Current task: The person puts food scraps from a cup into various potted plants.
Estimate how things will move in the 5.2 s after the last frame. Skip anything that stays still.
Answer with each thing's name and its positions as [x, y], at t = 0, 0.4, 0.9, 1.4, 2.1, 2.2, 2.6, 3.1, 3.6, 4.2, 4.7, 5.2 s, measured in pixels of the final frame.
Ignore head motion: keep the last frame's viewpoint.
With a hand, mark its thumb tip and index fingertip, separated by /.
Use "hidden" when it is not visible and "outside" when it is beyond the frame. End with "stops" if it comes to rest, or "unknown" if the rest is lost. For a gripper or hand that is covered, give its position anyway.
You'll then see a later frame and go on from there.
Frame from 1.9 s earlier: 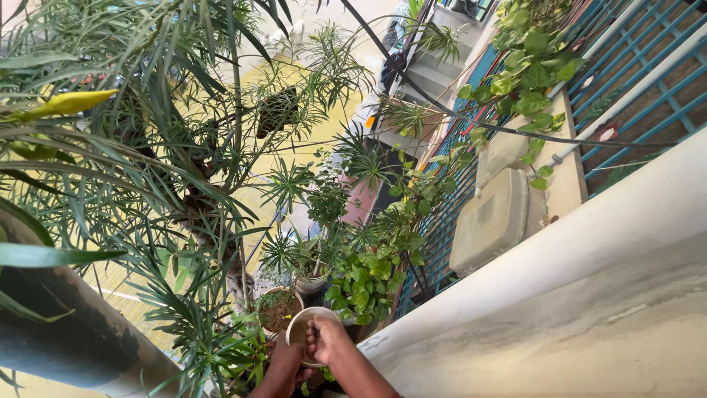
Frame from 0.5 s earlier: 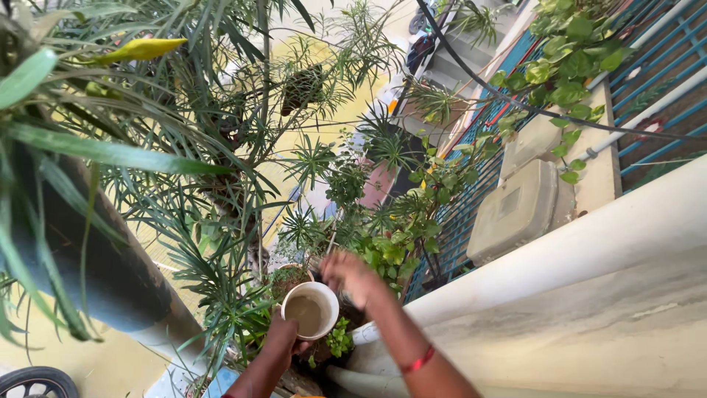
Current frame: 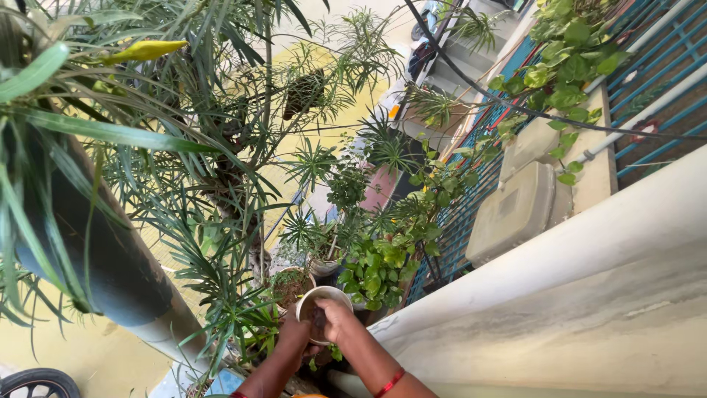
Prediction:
white plastic cup: [324, 314] [321, 320] [315, 318] [318, 315] [324, 323] [320, 325] [292, 326] [282, 319] [328, 320] [304, 325] [311, 328] [314, 324]
left hand: [309, 325]/[306, 306] [307, 330]/[310, 310] [301, 331]/[297, 309] [304, 328]/[302, 308] [312, 336]/[311, 314] [308, 339]/[307, 317] [280, 343]/[275, 325] [271, 334]/[271, 328] [316, 335]/[315, 314] [291, 342]/[285, 321] [298, 344]/[292, 322] [300, 338]/[298, 313]
right hand: [316, 299]/[310, 301] [345, 267]/[342, 278] [388, 147]/[390, 142] [353, 235]/[348, 239] [339, 275]/[336, 286] [350, 246]/[341, 255] [326, 213]/[319, 199] [318, 245]/[309, 244] [308, 324]/[308, 325] [374, 291]/[368, 287] [359, 298]/[347, 286] [295, 322]/[297, 322]

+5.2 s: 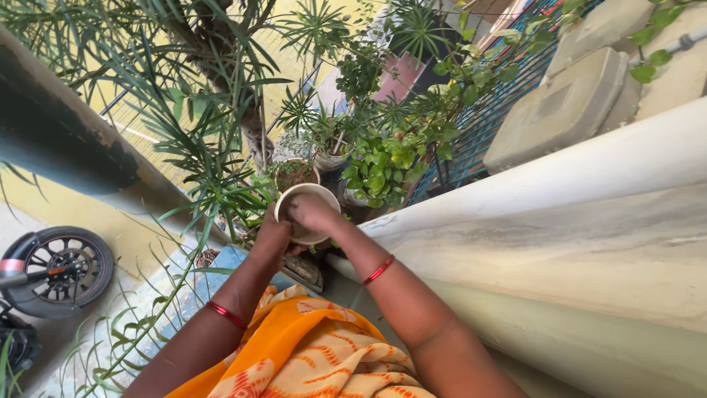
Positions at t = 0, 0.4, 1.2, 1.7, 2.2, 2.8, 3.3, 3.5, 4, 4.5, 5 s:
white plastic cup: [307, 213] [268, 207] [264, 208] [309, 219] [290, 203] [288, 197] [299, 200] [307, 210] [314, 223] [267, 223] [256, 221]
left hand: [291, 225]/[290, 202] [256, 222]/[248, 201] [251, 225]/[244, 202] [295, 227]/[295, 210] [275, 220]/[272, 195] [273, 215]/[270, 189] [282, 217]/[278, 191] [294, 224]/[291, 197] [302, 232]/[302, 212] [254, 236]/[256, 221] [241, 240]/[247, 225]
right hand: [288, 210]/[291, 211] [296, 156]/[293, 164] [278, 183]/[273, 184] [296, 220]/[301, 221] [370, 193]/[371, 204] [385, 194]/[381, 200] [354, 183]/[348, 179] [315, 199]/[308, 197] [315, 206]/[313, 216] [334, 89]/[325, 87] [337, 57]/[319, 29]

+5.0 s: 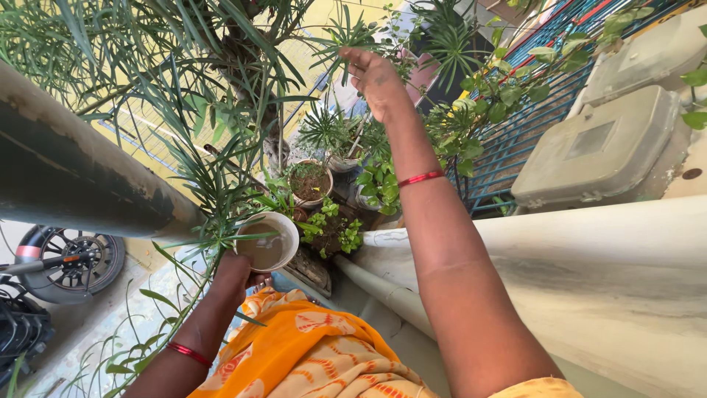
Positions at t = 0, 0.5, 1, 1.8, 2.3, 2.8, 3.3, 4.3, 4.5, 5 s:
white plastic cup: [266, 241] [273, 242] [310, 247] [300, 251] [296, 254] [321, 265] [320, 262] [328, 258] [338, 257] [335, 256]
left hand: [250, 261]/[257, 245] [258, 256]/[262, 247] [291, 261]/[282, 231] [286, 267]/[278, 243] [283, 270]/[278, 246] [305, 278]/[303, 253] [304, 277]/[301, 250] [312, 271]/[306, 244] [321, 270]/[322, 242] [319, 269]/[318, 240]
right hand: [359, 80]/[342, 50] [327, 132]/[325, 141] [303, 248]/[307, 247] [378, 213]/[374, 217] [391, 227]/[375, 217] [308, 262]/[303, 255] [332, 241]/[339, 248] [347, 253]/[336, 250] [328, 260]/[323, 255] [352, 231]/[359, 235]

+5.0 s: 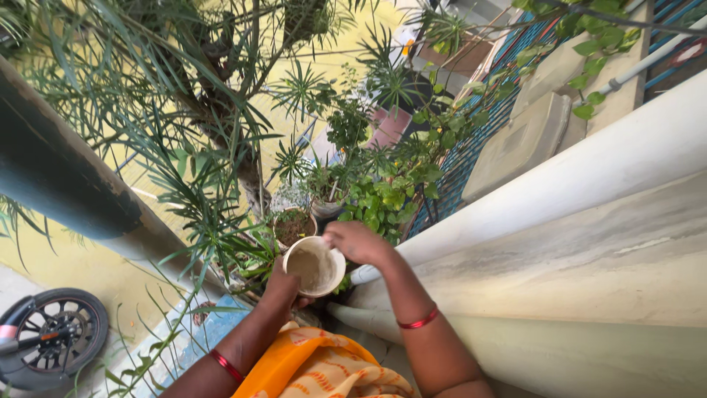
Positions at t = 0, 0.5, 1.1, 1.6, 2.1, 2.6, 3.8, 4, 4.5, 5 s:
white plastic cup: [314, 266] [305, 268] [314, 267] [309, 273] [299, 271] [305, 270] [282, 248] [287, 249] [305, 252] [269, 264]
left hand: [299, 279]/[297, 255] [289, 280]/[286, 259] [297, 279]/[297, 256] [296, 288]/[292, 262] [285, 287]/[280, 265] [294, 283]/[291, 259] [268, 267]/[262, 239] [272, 268]/[268, 242] [289, 263]/[289, 239] [255, 280]/[252, 257]
right hand: [325, 239]/[333, 243] [369, 234]/[359, 228] [306, 274]/[306, 271] [322, 252]/[322, 250] [371, 220]/[357, 210] [308, 265]/[304, 261] [381, 235]/[374, 221] [362, 224]/[357, 219] [291, 259]/[290, 258] [293, 211]/[280, 214]

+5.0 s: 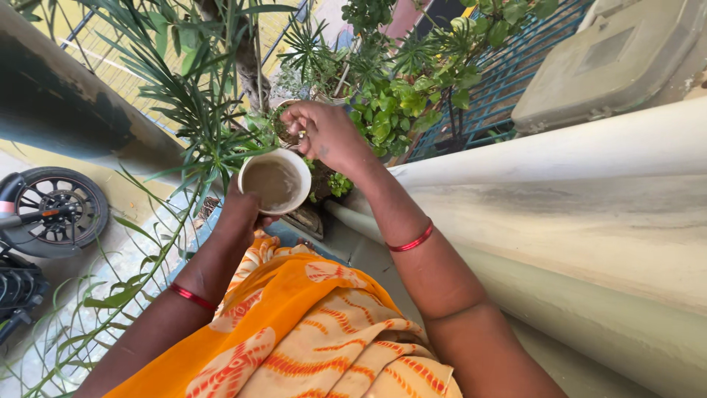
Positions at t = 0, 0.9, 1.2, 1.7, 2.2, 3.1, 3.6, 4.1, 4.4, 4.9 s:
white plastic cup: [274, 181] [287, 185] [257, 183] [237, 180] [241, 181] [266, 184] [296, 196] [273, 179] [272, 175] [279, 177]
left hand: [259, 198]/[254, 170] [268, 201]/[266, 174] [243, 198]/[242, 175] [223, 202]/[217, 187] [227, 201]/[220, 187] [254, 201]/[248, 178] [281, 209]/[280, 182] [257, 196]/[255, 174] [258, 194]/[249, 172] [263, 196]/[258, 170]
right hand: [306, 122]/[290, 125] [270, 194]/[269, 195] [272, 148]/[275, 160] [281, 122]/[285, 134] [282, 124]/[267, 124] [266, 186]/[258, 183] [293, 198]/[300, 201] [376, 170]/[376, 176] [402, 166]/[402, 171] [438, 161]/[434, 158]

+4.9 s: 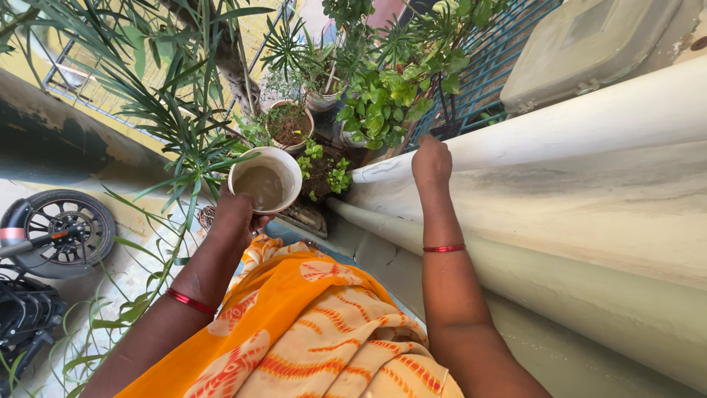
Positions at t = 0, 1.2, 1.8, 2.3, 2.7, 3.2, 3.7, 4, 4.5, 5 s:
white plastic cup: [265, 180] [290, 190] [278, 189] [309, 195] [286, 192] [282, 186] [284, 151] [285, 145] [276, 138] [276, 143]
left hand: [251, 200]/[244, 175] [274, 207]/[270, 175] [263, 208]/[256, 177] [291, 208]/[284, 180] [269, 210]/[266, 180] [265, 204]/[260, 173] [274, 171]/[270, 152] [275, 165]/[272, 151] [264, 162]/[259, 148] [266, 163]/[268, 140]
right hand: [426, 148]/[422, 146] [327, 156]/[326, 158] [323, 156]/[317, 159] [294, 205]/[296, 204] [451, 58]/[440, 57] outside [225, 251]/[238, 237] [210, 264]/[228, 248] [231, 259]/[215, 244] [242, 267]/[232, 261]

